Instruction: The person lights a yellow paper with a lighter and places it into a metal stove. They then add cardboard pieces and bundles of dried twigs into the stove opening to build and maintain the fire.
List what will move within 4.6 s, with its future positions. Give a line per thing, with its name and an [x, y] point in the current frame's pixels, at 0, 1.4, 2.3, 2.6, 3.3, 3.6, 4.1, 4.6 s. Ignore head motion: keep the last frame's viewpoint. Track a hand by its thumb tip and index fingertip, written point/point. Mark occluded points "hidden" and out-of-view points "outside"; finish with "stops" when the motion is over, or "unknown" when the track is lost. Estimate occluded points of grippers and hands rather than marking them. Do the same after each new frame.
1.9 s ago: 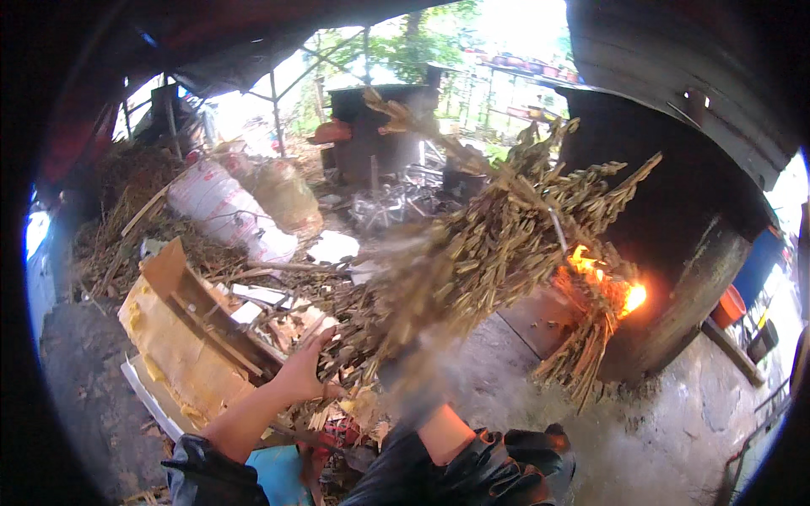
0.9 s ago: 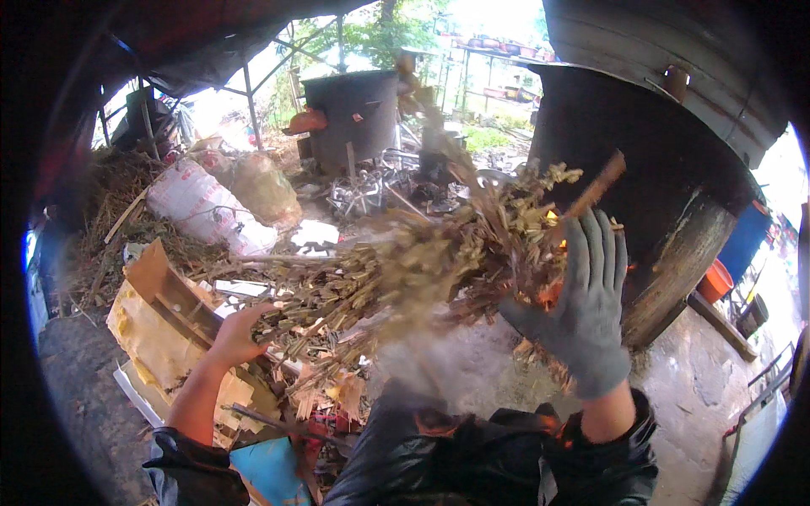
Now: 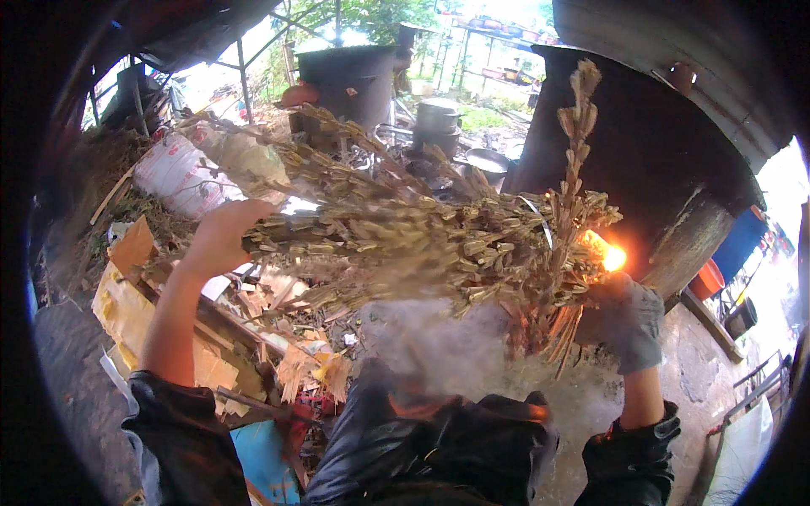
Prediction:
tied bundle of dried stalks with pods: [430, 247] [333, 363] [367, 226] [427, 126] [363, 254] [389, 315] [380, 330] [388, 337]
left hand: [252, 253]/[270, 210] [244, 416]/[250, 371] [345, 247]/[340, 208] [375, 95]/[343, 76] [361, 198]/[364, 203] [402, 267]/[400, 291] [403, 288]/[394, 302] [422, 306]/[398, 306]
right hand: [594, 298]/[611, 296] [381, 386]/[380, 346] [408, 265]/[415, 211] [453, 141]/[471, 105] [350, 321]/[366, 283] [404, 335]/[379, 329] [371, 368]/[370, 347] [386, 360]/[364, 346]

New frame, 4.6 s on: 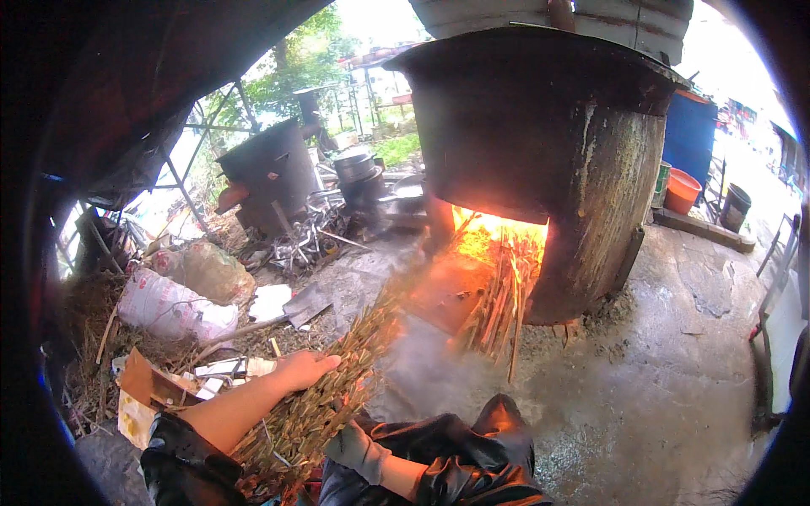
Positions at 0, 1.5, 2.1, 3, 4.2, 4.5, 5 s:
tied bundle of dried stalks with pods: [327, 392] [425, 328] [423, 331] [414, 336] [445, 355] [454, 351] [448, 316]
left hand: [338, 358]/[329, 363] [414, 283]/[395, 293] [406, 326]/[407, 327] [380, 301]/[393, 318] [453, 361]/[435, 338] [459, 357]/[444, 333] [439, 306]/[430, 297]
right hand: [333, 412]/[312, 404] [455, 334]/[433, 332] [436, 330]/[411, 337] [500, 327]/[444, 318] [473, 348]/[459, 346] [475, 351]/[461, 348] [457, 309]/[446, 306]

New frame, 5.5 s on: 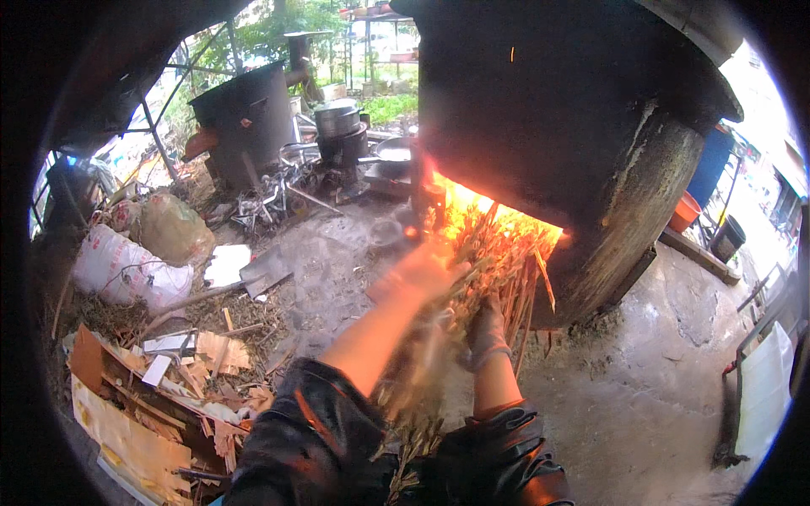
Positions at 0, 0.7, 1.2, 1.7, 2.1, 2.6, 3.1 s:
tied bundle of dried stalks with pods: [456, 304] [441, 302] [459, 265] [451, 279] [441, 285] [428, 282] [460, 266]
left hand: [468, 266]/[452, 250] [376, 411]/[359, 351] [395, 336]/[392, 310] [391, 340]/[387, 309] [401, 382]/[385, 356] [412, 383]/[398, 351] [415, 371]/[414, 347]
right hand: [492, 289]/[468, 288] [509, 294]/[492, 286] [505, 274]/[493, 269] [469, 300]/[472, 317] [420, 338]/[431, 337] [418, 331]/[417, 325] [470, 286]/[476, 273]

